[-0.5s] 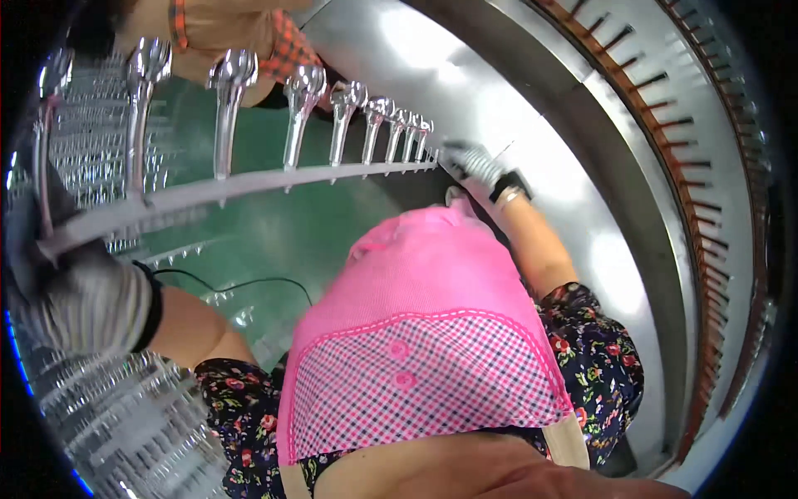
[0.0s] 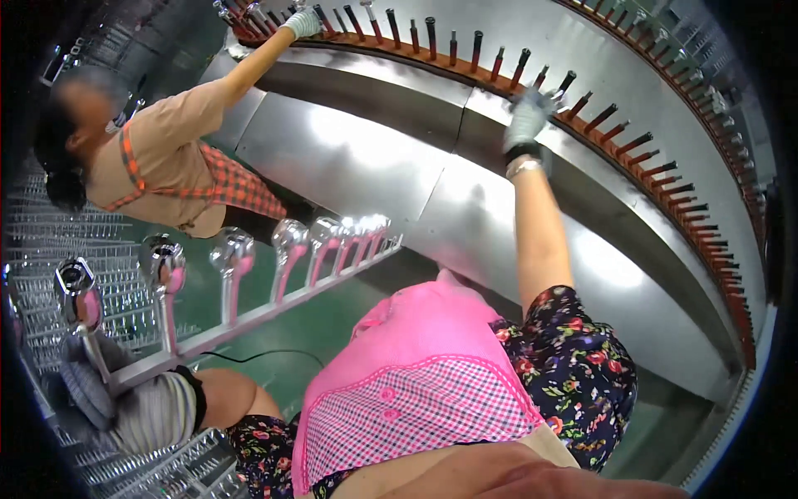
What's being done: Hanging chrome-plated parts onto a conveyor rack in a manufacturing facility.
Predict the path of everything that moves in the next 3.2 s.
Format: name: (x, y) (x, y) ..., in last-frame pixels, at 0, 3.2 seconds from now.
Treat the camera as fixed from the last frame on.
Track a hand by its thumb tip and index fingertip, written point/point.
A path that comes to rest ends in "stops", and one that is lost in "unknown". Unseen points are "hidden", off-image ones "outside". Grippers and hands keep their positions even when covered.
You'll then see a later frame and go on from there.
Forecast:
left hand: (87, 355)/(61, 360) (122, 387)/(115, 354)
right hand: (534, 88)/(521, 95) (349, 262)/(354, 274)

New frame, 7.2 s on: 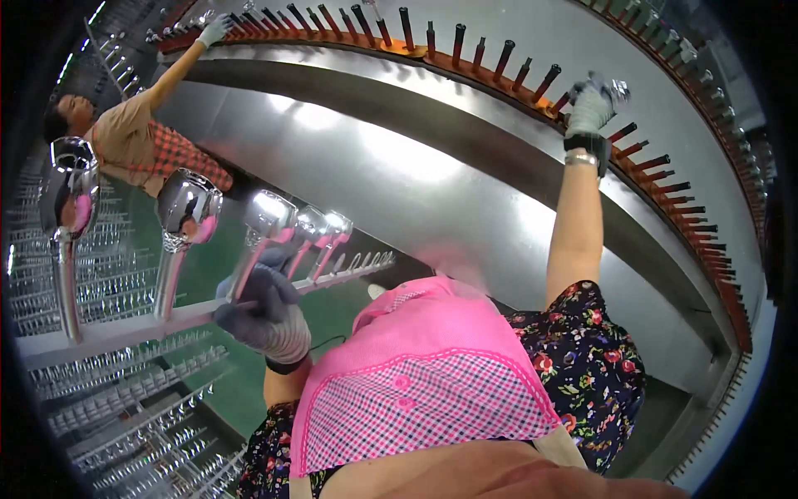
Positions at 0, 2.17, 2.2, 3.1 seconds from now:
long metal peg rack: (212, 312) (236, 220) (241, 216) (234, 264)
chrome ratchet handle: (67, 218) (144, 78) (158, 75) (147, 132)
chrome ratchet handle: (181, 231) (230, 123) (243, 122) (227, 167)
chrome ratchet handle: (259, 237) (287, 155) (299, 153) (275, 201)
chrome ratchet handle: (303, 237) (312, 158) (323, 157) (252, 271)
chrome ratchet handle: (330, 240) (334, 151) (347, 153) (485, 47)
left hand: (210, 314)/(272, 297) (268, 220)/(309, 214) (276, 216)/(315, 210) (278, 267)/(297, 249)
right hand: (576, 79)/(572, 86) (315, 205)/(309, 232) (321, 196)/(312, 223) (356, 219)/(347, 226)

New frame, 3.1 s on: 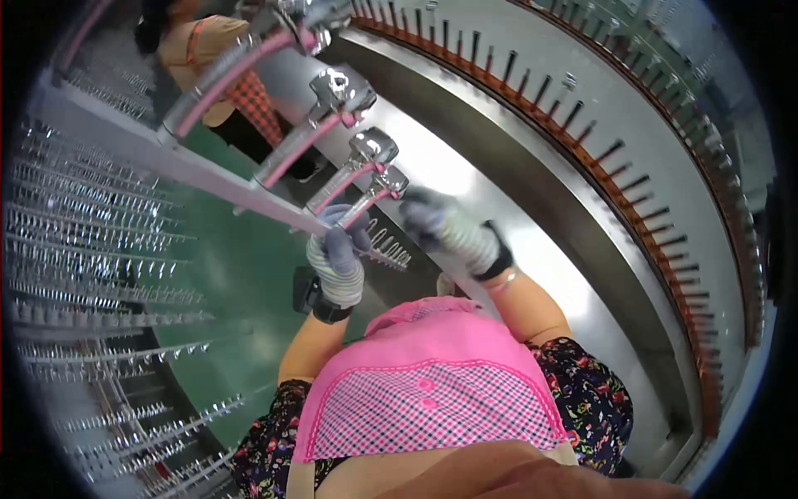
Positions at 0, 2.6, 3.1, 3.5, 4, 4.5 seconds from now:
long metal peg rack: (293, 215) (316, 208) (310, 211) (361, 187) (326, 199) (377, 172)
chrome ratchet handle: hidden (342, 95) (339, 123) (411, 106) (362, 117) (440, 108)
chrome ratchet handle: (249, 56) (375, 152) (366, 169) (412, 154) (381, 160) (435, 155)
chrome ratchet handle: (318, 119) (404, 183) (395, 193) (415, 185) (424, 181) (431, 185)
chrome ratchet handle: (355, 166) (438, 201) (424, 211) (432, 202) (641, 182) (592, 104)
chrome ratchet handle: (378, 193) (442, 204) (624, 136) (585, 114) (585, 114) hidden
chrome ratchet handle: hidden (237, 3) (293, 49) (379, 35) (322, 36) (444, 33)
left hand: (342, 228)/(359, 219) (355, 216)/(363, 182) (344, 221)/(356, 199) (385, 208)/(393, 194) (359, 208)/(363, 188) (397, 198)/(402, 184)
right hand: (423, 206)/(409, 212) (390, 226)/(379, 238) (607, 140)/(606, 150) (463, 219)/(457, 203) (622, 159)/(614, 164) (466, 200)/(454, 194)

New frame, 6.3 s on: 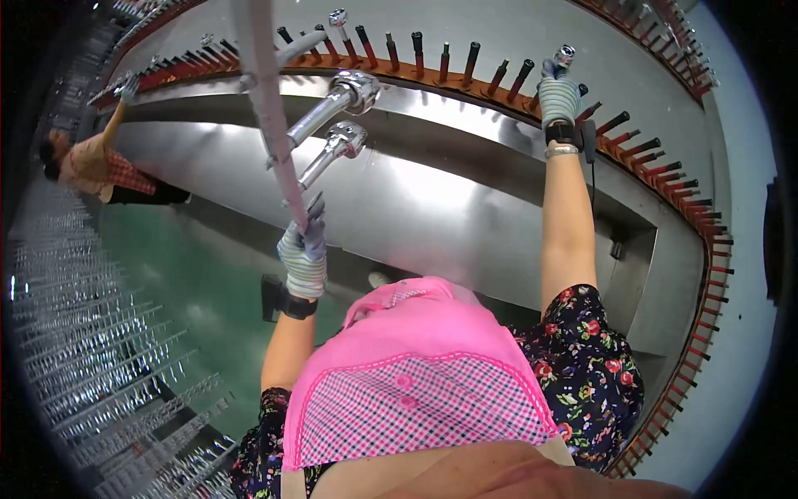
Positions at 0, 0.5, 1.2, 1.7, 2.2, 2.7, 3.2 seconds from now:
long metal peg rack: (292, 193) (342, 197) (324, 238) (351, 191) (384, 319) (388, 475) (349, 464)
chrome ratchet handle: (332, 105) (409, 108) (363, 132) (437, 138) hidden hidden hidden
chrome ratchet handle: (334, 150) (389, 162) (533, 59) hidden hidden hidden hidden
chrome ratchet handle: (562, 60) (498, 57) (498, 57) (498, 57) hidden hidden hidden
left hand: (314, 221)/(315, 207) (343, 228)/(341, 217) (340, 263)/(342, 256) (355, 232)/(355, 227) (381, 336)/(386, 327) (393, 479)/(395, 473) outside/(369, 498)
right hand: (550, 63)/(554, 72) (404, 171)/(384, 183) (516, 64)/(522, 74) (433, 151)/(382, 160) (621, 366)/(626, 363) (568, 454)/(579, 456) (407, 451)/(395, 438)

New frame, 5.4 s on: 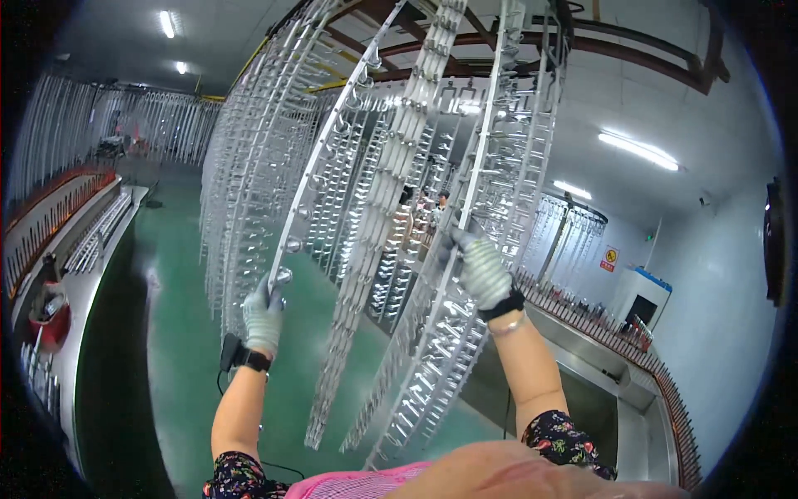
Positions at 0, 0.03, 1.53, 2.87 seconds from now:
long metal peg rack: (293, 218) (288, 218) (503, 338) (494, 353)
left hand: (278, 291)/(274, 280) (275, 300)/(271, 288) (501, 378)/(502, 364) (485, 326)/(498, 315)
right hand: (455, 231)/(449, 230) (452, 228)/(446, 230) (567, 414)/(559, 410) (471, 412)/(467, 417)

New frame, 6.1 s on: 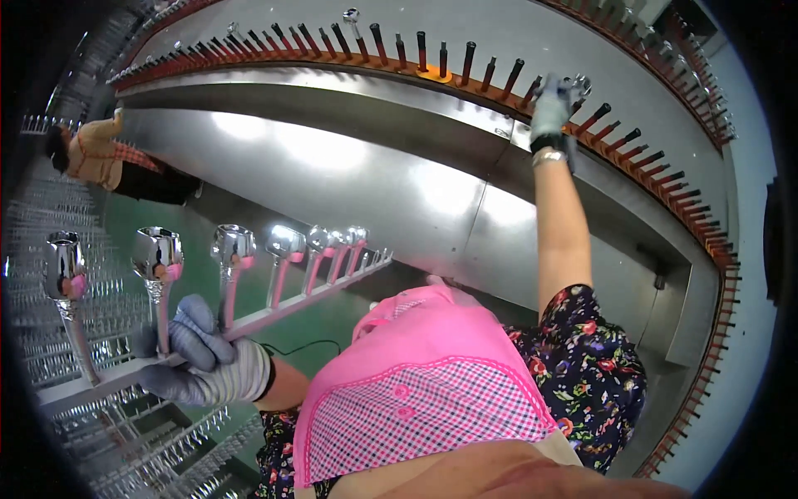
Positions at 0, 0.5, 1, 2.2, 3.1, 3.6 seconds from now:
long metal peg rack: (237, 329) (233, 321) (225, 322) (216, 330) (218, 350) (214, 336)
chrome ratchet handle: (576, 90) (495, 42) (495, 42) hidden hidden hidden
chrome ratchet handle: (357, 247) (351, 239) (500, 134) hidden hidden hidden
chrome ratchet handle: (338, 252) (341, 243) (342, 254) (504, 52) hidden hidden
chrome ratchet handle: (317, 256) (311, 246) (310, 253) (314, 240) (512, 80) (472, 61)
chrome ratchet handle: (283, 259) (282, 246) (281, 253) (307, 251) (326, 264) (345, 265)
left hand: (140, 370)/(142, 315) (141, 358)/(145, 313) (131, 355)/(135, 301) (162, 367)/(169, 318) (199, 367)/(206, 312) (232, 336)/(249, 284)
right hand: (543, 81)/(535, 89) (446, 153)/(442, 153) (489, 135)/(480, 142) (410, 205)/(405, 202) (494, 86)/(503, 84) (356, 298)/(346, 299)

